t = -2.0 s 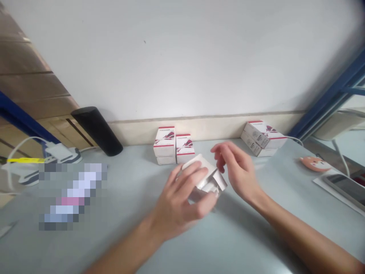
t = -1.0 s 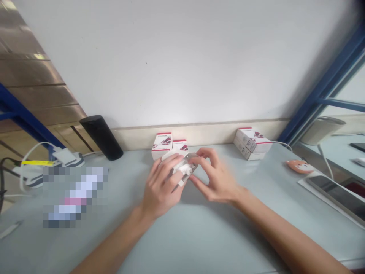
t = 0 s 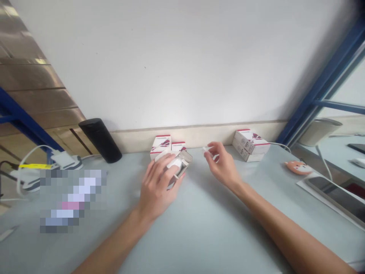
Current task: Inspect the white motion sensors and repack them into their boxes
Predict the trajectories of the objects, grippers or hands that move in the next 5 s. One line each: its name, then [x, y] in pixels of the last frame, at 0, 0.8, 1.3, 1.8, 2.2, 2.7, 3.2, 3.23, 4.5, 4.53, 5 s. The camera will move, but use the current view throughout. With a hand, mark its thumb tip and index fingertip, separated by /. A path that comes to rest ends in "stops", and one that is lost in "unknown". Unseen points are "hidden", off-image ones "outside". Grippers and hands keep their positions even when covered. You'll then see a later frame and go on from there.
white and red sensor box: [177, 165] [178, 167] [178, 168] [178, 167] [180, 167] [178, 169] [181, 171] [182, 171] [191, 173] [192, 173] [221, 138]
white motion sensor: hidden hidden hidden hidden hidden hidden hidden hidden [227, 147] [228, 146] [247, 146]
clear plastic bag: hidden hidden hidden hidden hidden hidden hidden hidden [229, 146] [230, 145] [247, 145]
white mounting bracket plate: [208, 151] hidden hidden hidden [204, 163] stops
small white ball-joint mount: hidden hidden hidden [194, 159] [209, 159] hidden hidden hidden hidden hidden [213, 160]
left hand: [180, 173]/[180, 171] [181, 177]/[186, 174] [183, 176]/[187, 173] [182, 175]/[185, 171] [182, 175]/[185, 171] [182, 179]/[184, 173] [183, 185]/[193, 184] [183, 185]/[194, 184] [185, 184]/[198, 172] [187, 185]/[202, 174] [214, 147]/[227, 136]
right hand: [205, 155]/[207, 150] [196, 172]/[189, 164] [194, 175]/[188, 165] [203, 159]/[200, 158] [215, 158]/[213, 159] [194, 168]/[189, 166] [192, 166]/[191, 168] [193, 166]/[191, 168] [237, 138]/[237, 141] [238, 138]/[238, 140] [251, 135]/[252, 137]

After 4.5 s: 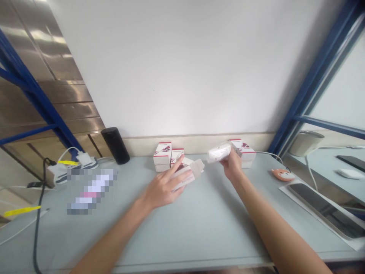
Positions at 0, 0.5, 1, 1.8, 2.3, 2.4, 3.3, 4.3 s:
white and red sensor box: [185, 172] [212, 145] [203, 155] stops
white motion sensor: [219, 153] [236, 153] [224, 157] [185, 178] [188, 173] [191, 171] [189, 181] [185, 176]
clear plastic bag: [220, 152] [236, 153] [224, 156] [186, 171] [192, 168] [192, 166] [188, 171] [198, 138]
left hand: [181, 182]/[191, 172] [206, 153]/[217, 144] [208, 161]/[212, 152] [183, 176]/[191, 173] [183, 184]/[189, 176] [183, 181]/[189, 175] [182, 177]/[192, 178] [181, 177]/[188, 177]
right hand: [227, 146]/[227, 148] [239, 144]/[240, 146] [226, 144]/[228, 150] [192, 163]/[193, 166] [197, 158]/[199, 162] [200, 155]/[201, 160] [198, 164]/[193, 169] [205, 118]/[205, 118]

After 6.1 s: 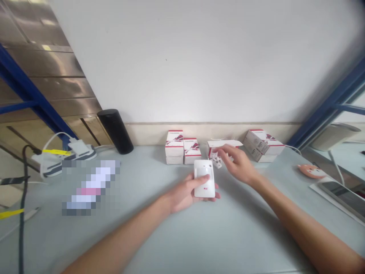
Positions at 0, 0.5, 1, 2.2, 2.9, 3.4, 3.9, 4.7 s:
white motion sensor: [204, 179] [210, 179] [211, 182] [208, 185] [207, 179] [207, 181] [208, 181] [200, 174]
left hand: [210, 174]/[213, 177] [202, 172]/[218, 179] [206, 175]/[219, 185] [203, 175]/[213, 193] [199, 173]/[211, 182] [199, 173]/[212, 183] [201, 173]/[212, 185] [195, 168]/[205, 175]
right hand: [220, 151]/[214, 153] [217, 158]/[217, 167] [249, 132]/[244, 137] [277, 124]/[276, 135] [265, 128]/[265, 125] [260, 132]/[263, 125] [261, 135]/[265, 123] [234, 142]/[226, 141]

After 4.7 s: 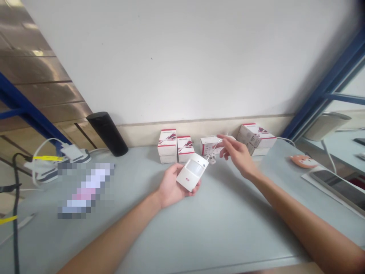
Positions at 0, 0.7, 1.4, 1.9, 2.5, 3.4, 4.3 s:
clear plastic bag: hidden hidden hidden [216, 130] [216, 145] [211, 149] [207, 142]
left hand: [187, 167]/[198, 172] [185, 165]/[196, 167] [187, 167]/[198, 172] [187, 166]/[198, 171] [187, 165]/[201, 171] [186, 165]/[194, 153] [191, 170]/[192, 156]
right hand: [224, 139]/[217, 137] [209, 160]/[202, 152] [215, 136]/[214, 136] [226, 126]/[225, 127] [228, 138]/[226, 139] [222, 145]/[217, 140] [207, 157]/[203, 157]

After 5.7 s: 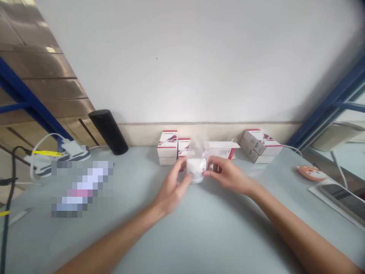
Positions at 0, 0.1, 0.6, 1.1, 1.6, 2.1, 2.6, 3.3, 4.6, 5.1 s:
white motion sensor: [196, 169] [197, 169] [199, 169] [197, 171] [198, 171] [195, 172] [184, 160] [183, 160] [191, 162] [192, 170]
clear plastic bag: [198, 153] [201, 157] [199, 164] [198, 169] [198, 169] [196, 170] [186, 162] [187, 160] [194, 162] [194, 170]
left hand: [189, 174]/[191, 160] [193, 175]/[196, 165] [196, 176]/[198, 166] [195, 173]/[198, 166] [201, 181]/[199, 166] [202, 183]/[198, 170] [181, 154]/[184, 151] [184, 159]/[181, 145] [190, 176]/[183, 153] [193, 178]/[191, 164]
right hand: [203, 173]/[205, 171] [204, 177]/[206, 174] [204, 184]/[204, 178] [203, 184]/[204, 178] [207, 179]/[209, 174] [201, 186]/[196, 174] [203, 167]/[201, 167] [203, 163]/[204, 165] [211, 160]/[218, 163] [209, 159]/[215, 164]

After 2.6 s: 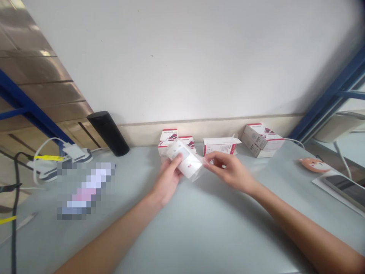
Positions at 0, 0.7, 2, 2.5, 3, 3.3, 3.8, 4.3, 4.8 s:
white and red sensor box: [220, 147] [220, 147] [220, 147] [220, 147] [220, 147] [220, 147] [220, 147] [220, 147] [221, 135]
white motion sensor: [184, 158] [183, 158] [192, 160] [193, 168] [195, 162] [192, 159] [188, 173] [210, 144] [274, 112]
clear plastic bag: [187, 161] [188, 158] [194, 160] [195, 167] [196, 162] [193, 159] [190, 173] [210, 142] [274, 111]
left hand: [181, 153]/[185, 150] [184, 158]/[181, 144] [191, 174]/[183, 152] [194, 176]/[192, 162] [176, 154]/[195, 153] [183, 156]/[189, 169] [180, 158]/[184, 182] [181, 133]/[191, 142] [227, 136]/[225, 125]
right hand: [204, 164]/[202, 164] [203, 160]/[205, 163] [211, 157]/[219, 160] [209, 156]/[216, 161] [209, 156]/[213, 162] [209, 154]/[213, 162] [203, 179]/[209, 172] [212, 169]/[219, 125] [262, 129]/[292, 100]

